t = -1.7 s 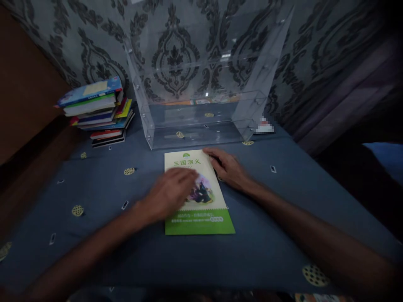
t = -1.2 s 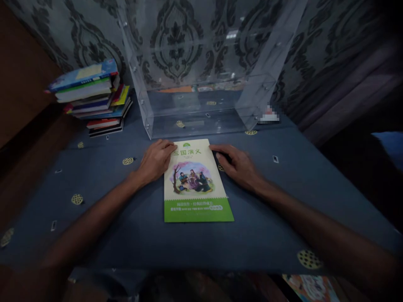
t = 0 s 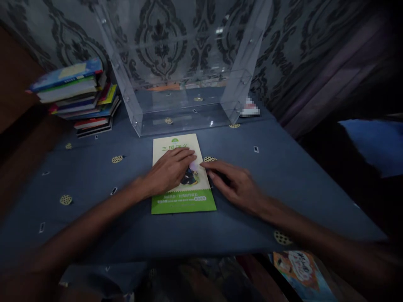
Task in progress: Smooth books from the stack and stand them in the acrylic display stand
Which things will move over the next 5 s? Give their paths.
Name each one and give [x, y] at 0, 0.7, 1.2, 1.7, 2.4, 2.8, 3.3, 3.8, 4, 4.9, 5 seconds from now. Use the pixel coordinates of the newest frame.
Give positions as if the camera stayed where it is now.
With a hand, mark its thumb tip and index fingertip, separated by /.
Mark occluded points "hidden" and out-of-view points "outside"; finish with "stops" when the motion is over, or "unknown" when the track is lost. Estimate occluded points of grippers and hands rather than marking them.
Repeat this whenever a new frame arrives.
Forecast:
left hand: [187, 166]/[198, 158] [198, 190]/[211, 187] [203, 213]/[206, 200] [202, 208]/[205, 200] [152, 229]/[165, 214] [154, 227]/[164, 216] [149, 216]/[160, 208] [149, 203]/[155, 200] [148, 202]/[155, 199] [148, 203]/[159, 194] [148, 203]/[159, 194]
right hand: [211, 174]/[198, 168] [214, 166]/[206, 159] [220, 198]/[206, 194] [224, 205]/[211, 202] [211, 221]/[191, 216] [182, 239]/[164, 213] [203, 232]/[191, 205] [155, 220]/[146, 191] [146, 194]/[141, 175] [195, 147]/[185, 135] [197, 146]/[187, 135]

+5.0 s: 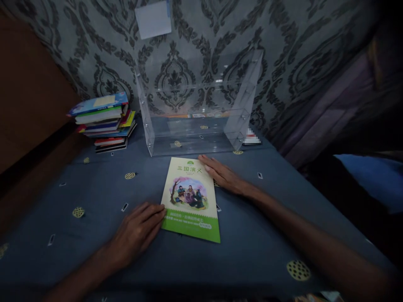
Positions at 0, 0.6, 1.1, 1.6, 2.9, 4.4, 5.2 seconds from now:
left hand: [159, 221]/[169, 213] [187, 172]/[190, 166] [208, 184]/[215, 179] [211, 223]/[220, 218] [155, 250]/[168, 234] [193, 215]/[207, 206] [174, 172]/[181, 167]
right hand: [205, 170]/[195, 158] [219, 162]/[207, 154] [218, 165]/[205, 161] [212, 172]/[204, 163] [209, 178]/[202, 165] [210, 177]/[202, 166] [184, 207]/[174, 188]

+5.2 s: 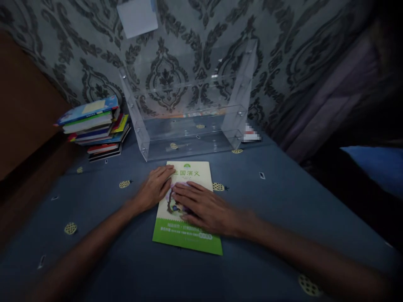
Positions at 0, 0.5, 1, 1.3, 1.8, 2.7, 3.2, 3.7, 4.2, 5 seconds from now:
cream and green illustrated paperback: [188, 201] [188, 201] [188, 201] [183, 205] [175, 206] [164, 193] [164, 197] [163, 197] [160, 199] [161, 201]
left hand: [170, 179]/[177, 172] [171, 179]/[177, 172] [171, 180]/[177, 172] [169, 179]/[173, 172] [194, 222]/[187, 197] [170, 208]/[172, 204] [170, 204]/[172, 207] [176, 216]/[173, 205] [181, 192]/[176, 193] [169, 181]/[168, 190]
right hand: [181, 217]/[170, 196] [206, 189]/[200, 170] [222, 252]/[209, 220] [221, 275]/[202, 246] [215, 225]/[199, 215] [213, 180]/[207, 172] [210, 183]/[203, 173] [210, 184]/[202, 173] [206, 187]/[195, 176] [185, 190]/[178, 183]

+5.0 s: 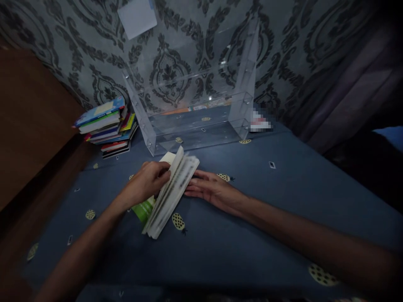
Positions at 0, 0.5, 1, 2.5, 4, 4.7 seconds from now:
cream and green illustrated paperback: [165, 190] [165, 191] [173, 196] [179, 195] [164, 179] [188, 196]
left hand: [172, 172]/[172, 181] [162, 221]/[171, 197] [174, 241]/[181, 217] [173, 224]/[182, 222] [141, 162]/[152, 161] [161, 200]/[172, 192]

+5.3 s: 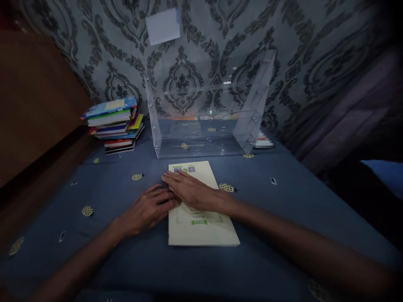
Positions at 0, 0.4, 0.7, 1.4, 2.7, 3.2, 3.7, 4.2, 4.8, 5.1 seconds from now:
cream and green illustrated paperback: [198, 201] [198, 201] [198, 201] [211, 174] [187, 195] [190, 191] [197, 191] [201, 165] [240, 47] outside
left hand: [170, 208]/[180, 203] [170, 208]/[180, 201] [169, 209]/[181, 201] [185, 172]/[181, 177] unknown
right hand: [172, 191]/[160, 179] [196, 175]/[192, 163] [203, 204]/[195, 182] [227, 189]/[223, 175] [213, 173]/[196, 175] [207, 180]/[197, 173] [217, 170]/[201, 163] [227, 165]/[209, 157] [266, 54]/[253, 63] outside

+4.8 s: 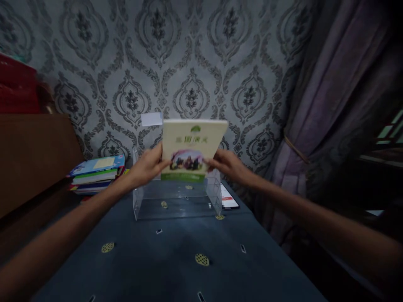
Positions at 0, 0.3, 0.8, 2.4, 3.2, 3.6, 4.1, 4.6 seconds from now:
cream and green illustrated paperback: [190, 154] [204, 112] [198, 126] [200, 134] stops
blue book with pale yellow panel: [98, 165] [98, 165] [98, 165] [98, 165] [98, 165] [98, 165] [99, 165] [88, 174]
left hand: [169, 162]/[172, 148] [181, 123]/[182, 109] unknown
right hand: [202, 162]/[199, 160] [209, 122]/[211, 118] [206, 133]/[206, 127] unknown

